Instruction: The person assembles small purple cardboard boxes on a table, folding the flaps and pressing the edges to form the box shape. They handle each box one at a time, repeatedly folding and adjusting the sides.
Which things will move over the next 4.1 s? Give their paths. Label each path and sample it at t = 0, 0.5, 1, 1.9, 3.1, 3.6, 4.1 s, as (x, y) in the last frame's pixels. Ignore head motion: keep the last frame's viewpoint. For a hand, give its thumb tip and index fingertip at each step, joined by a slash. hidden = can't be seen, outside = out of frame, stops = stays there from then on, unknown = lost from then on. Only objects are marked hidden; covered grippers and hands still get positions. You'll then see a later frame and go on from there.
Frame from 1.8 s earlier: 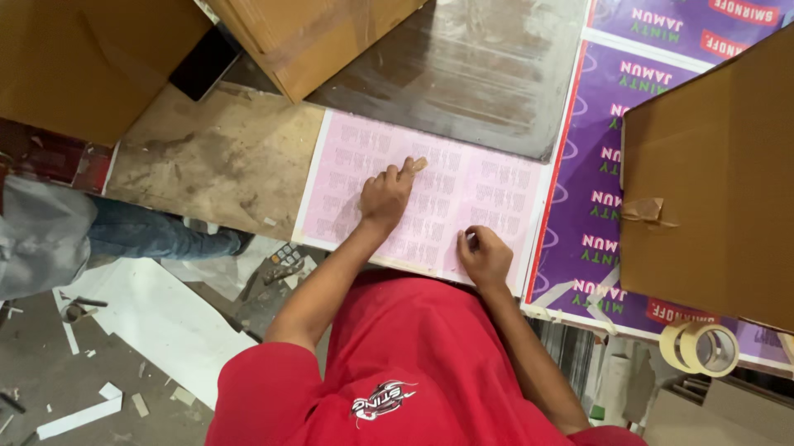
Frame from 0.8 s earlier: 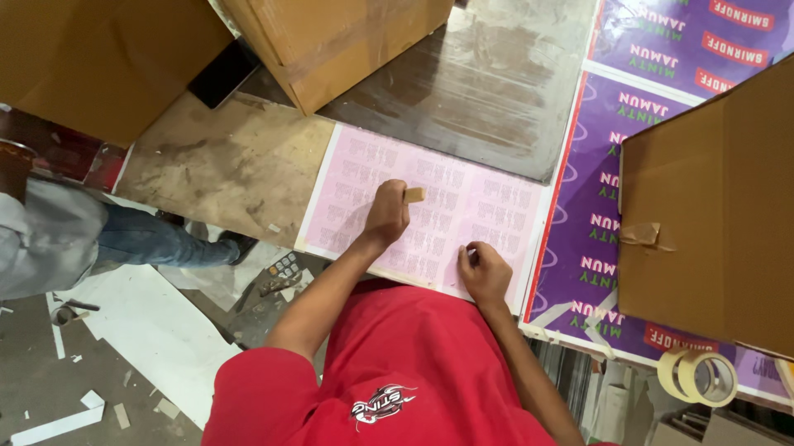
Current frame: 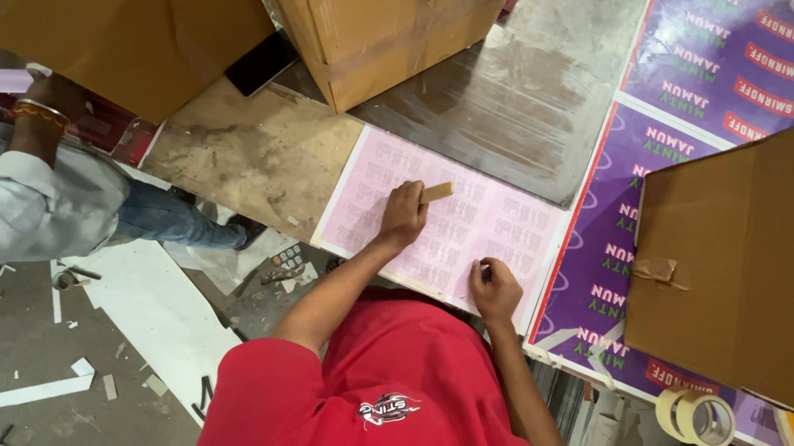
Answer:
flat wooden stick: (433, 193) (437, 195) (442, 201) (447, 212) stops
left hand: (426, 199)/(424, 186) (430, 200)/(427, 191) (433, 204)/(429, 199) (434, 211)/(434, 199) stops

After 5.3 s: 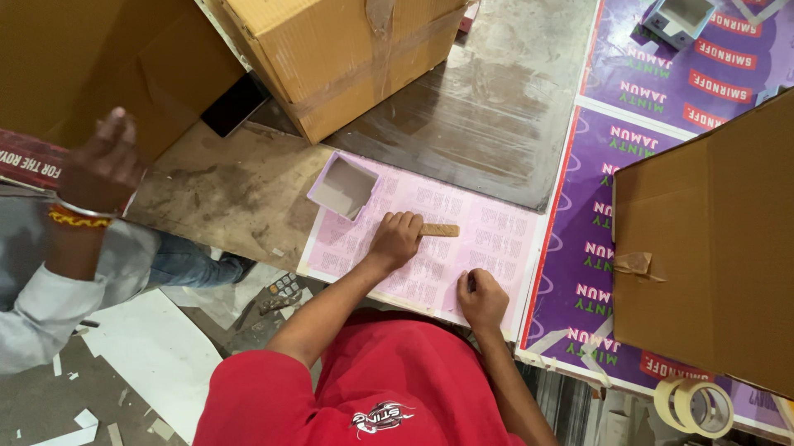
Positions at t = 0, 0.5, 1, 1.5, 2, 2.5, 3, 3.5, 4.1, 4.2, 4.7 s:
flat wooden stick: (437, 229) (438, 230) (439, 229) (438, 231) (381, 188) (419, 213) (467, 255) (407, 217) (413, 223) (419, 226) (426, 231)
small purple cardboard box: (344, 187) (344, 187) (344, 187) (344, 187) (343, 182) (364, 212) (418, 239) (419, 241) (429, 246) (438, 250) (456, 257)
left hand: (419, 231)/(418, 227) (419, 231)/(418, 227) (421, 230)/(419, 225) (419, 228)/(418, 225) (371, 196)/(353, 181) (393, 220)/(394, 223) (452, 254)/(453, 233) (398, 231)/(381, 207) (405, 238)/(399, 224) (413, 243)/(408, 228) (428, 249)/(425, 240)

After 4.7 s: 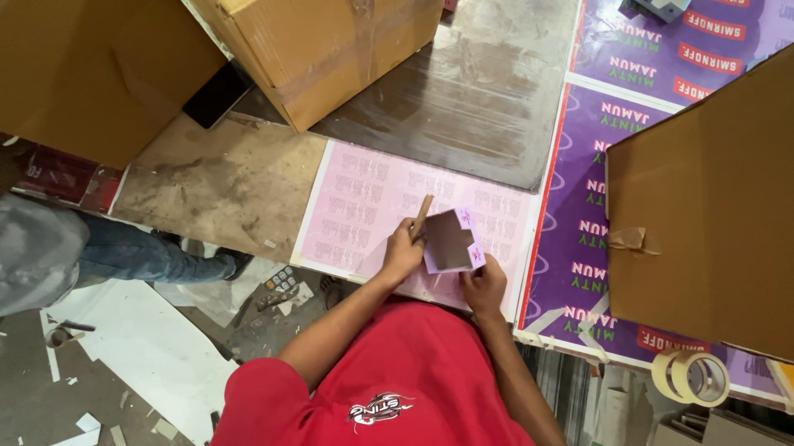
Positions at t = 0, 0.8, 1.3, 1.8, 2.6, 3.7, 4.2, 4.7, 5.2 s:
flat wooden stick: (421, 217) (437, 224) (437, 214) (431, 222) (450, 239) (449, 229) (457, 223) (461, 237) (459, 245)
small purple cardboard box: (452, 242) (455, 243) (477, 232) (477, 233) (475, 230) (473, 237) stops
left hand: (423, 235)/(420, 227) (437, 246)/(438, 218) (440, 227)/(433, 215) (429, 237)/(425, 225) (431, 250)/(437, 243) (429, 241)/(431, 234) (441, 233)/(444, 225) (446, 240)/(448, 232) (447, 245)/(450, 237)
right hand: (461, 260)/(470, 261) (463, 250)/(470, 220) (477, 235)/(485, 202) (473, 232)/(482, 199) (471, 229)/(481, 200) (479, 225)/(479, 197) (477, 224)/(476, 199) (505, 218)/(479, 201) (489, 218)/(476, 202)

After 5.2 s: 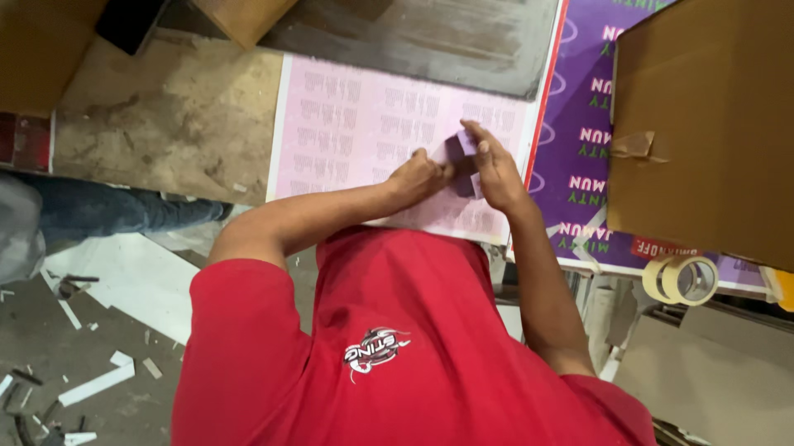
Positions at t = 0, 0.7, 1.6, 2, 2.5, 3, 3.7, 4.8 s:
flat wooden stick: (450, 170) (451, 186) (449, 180) (452, 188) (443, 144) (441, 164) (423, 171) (445, 196)
left hand: (438, 171)/(441, 162) (443, 191)/(452, 185) (447, 188)/(446, 187) (443, 198)/(446, 187) (433, 149)/(434, 144) (437, 170)/(433, 167) (420, 179)/(416, 175) (425, 199)/(438, 187)
right hand: (481, 142)/(466, 122) (473, 143)/(462, 124) (475, 139)/(466, 123) (474, 141)/(462, 124) (472, 144)/(458, 126) (455, 150)/(458, 122) (488, 151)/(524, 117) (437, 197)/(463, 197)

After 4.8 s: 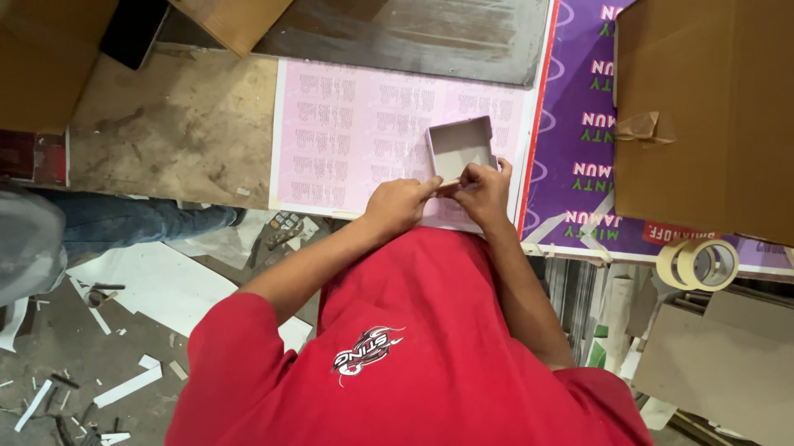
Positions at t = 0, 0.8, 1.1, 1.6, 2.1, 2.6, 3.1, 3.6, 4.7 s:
flat wooden stick: (447, 190) (419, 102) (433, 127) (426, 183) (434, 112) (451, 169) (438, 137) (430, 126) (454, 171)
small purple cardboard box: (462, 150) (462, 152) (462, 153) (467, 148) (445, 150) (440, 153) (438, 157) (435, 158) (434, 147)
left hand: (427, 194)/(440, 181) (413, 111)/(425, 100) (424, 136)/(434, 116) (420, 193)/(425, 173) (423, 124)/(430, 98) (438, 180)/(457, 159) (426, 156)/(450, 135) (411, 141)/(431, 118) (436, 181)/(458, 161)
right hand: (440, 191)/(466, 190) (437, 193)/(461, 187) (437, 195)/(461, 188) (435, 191)/(455, 171) (472, 168)/(462, 167) (462, 177)/(454, 175) (454, 178)/(446, 179) (452, 174)/(442, 174) (459, 177)/(451, 170)

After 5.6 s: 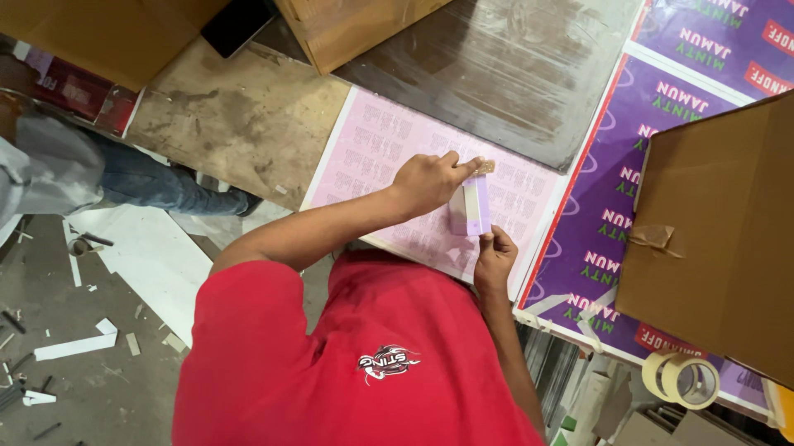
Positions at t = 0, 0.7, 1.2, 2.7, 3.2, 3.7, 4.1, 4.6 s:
flat wooden stick: (479, 168) (486, 217) (490, 167) (454, 207) (433, 218) (425, 220) (426, 221) (380, 207)
small purple cardboard box: (469, 204) (469, 199) (470, 201) (484, 211) (696, 265) hidden hidden hidden
left hand: (456, 175)/(480, 157) (465, 236)/(489, 212) (473, 170)/(494, 158) (447, 218)/(453, 202) (430, 222)/(429, 216) (418, 225)/(420, 222) (421, 225)/(422, 223) (373, 218)/(368, 201)
right hand: (486, 229)/(478, 225) (487, 224)/(478, 224) (486, 222)/(479, 216) (511, 227)/(507, 214) (716, 338)/(712, 326) (790, 405)/(791, 396) unknown

